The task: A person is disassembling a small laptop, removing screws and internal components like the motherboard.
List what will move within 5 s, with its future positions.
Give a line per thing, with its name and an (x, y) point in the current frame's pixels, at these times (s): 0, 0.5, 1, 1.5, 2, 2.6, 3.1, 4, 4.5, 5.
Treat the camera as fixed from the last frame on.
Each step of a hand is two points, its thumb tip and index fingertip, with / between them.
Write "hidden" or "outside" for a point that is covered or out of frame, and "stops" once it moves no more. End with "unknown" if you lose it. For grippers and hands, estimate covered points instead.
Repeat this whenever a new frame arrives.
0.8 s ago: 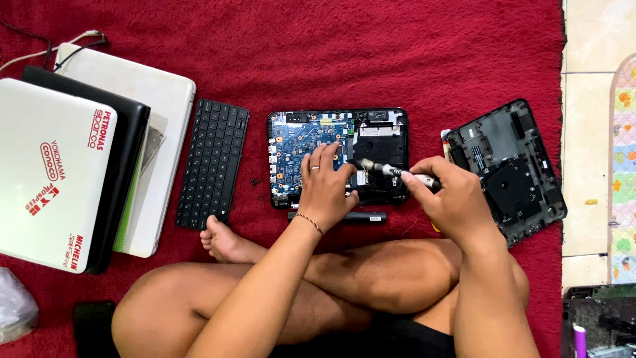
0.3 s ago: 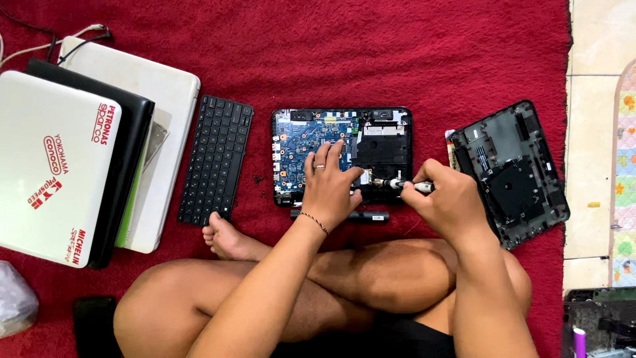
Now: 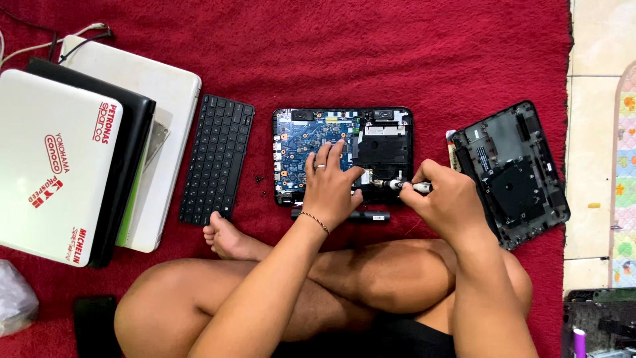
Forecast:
silver and black screwdriver: (409, 186) (392, 190) (390, 189) (387, 190) (392, 188) (393, 188) (403, 187) (375, 173) (374, 173) (374, 166)
left hand: (355, 192)/(359, 174) (356, 192)/(360, 174) (357, 192)/(359, 174) (363, 185)/(359, 174) (359, 184)/(359, 174) (357, 186)/(359, 174) (366, 185)/(364, 180) (279, 192)/(278, 194) (251, 189)/(248, 189) (313, 171)/(314, 164)
right hand: (406, 186)/(417, 184) (392, 188)/(408, 192) (393, 183)/(403, 174) (393, 193)/(399, 164) (395, 196)/(399, 157) (400, 190)/(403, 169) (409, 189)/(420, 181) (373, 189)/(372, 167) (374, 188)/(377, 166) (363, 187)/(370, 165)

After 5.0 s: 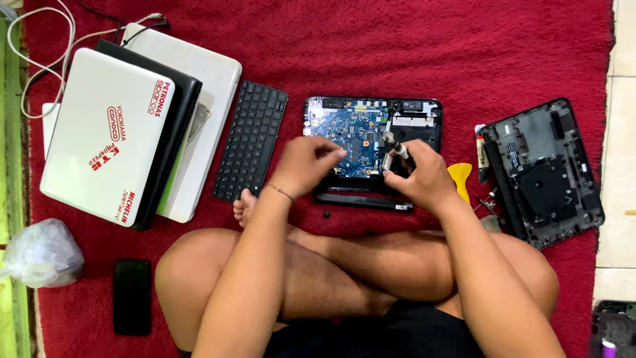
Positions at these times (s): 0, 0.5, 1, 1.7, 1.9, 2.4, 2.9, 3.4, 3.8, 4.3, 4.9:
silver and black screwdriver: (399, 149) (414, 151) (446, 151) (452, 141) (450, 136) (444, 123) stops
left hand: (339, 154)/(341, 149) (367, 170)/(367, 162) (354, 159)/(355, 150) (326, 135)/(320, 118) (327, 134)/(322, 116) (330, 131)/(325, 107) (333, 128)/(327, 106) (358, 144)/(326, 102) (360, 144)/(320, 103) stops
right hand: (385, 176)/(394, 156) (404, 168)/(414, 146) (434, 169)/(452, 157) (446, 151)/(457, 152) (447, 151)/(457, 149) (403, 140)/(401, 129) (387, 120)/(386, 113) stops

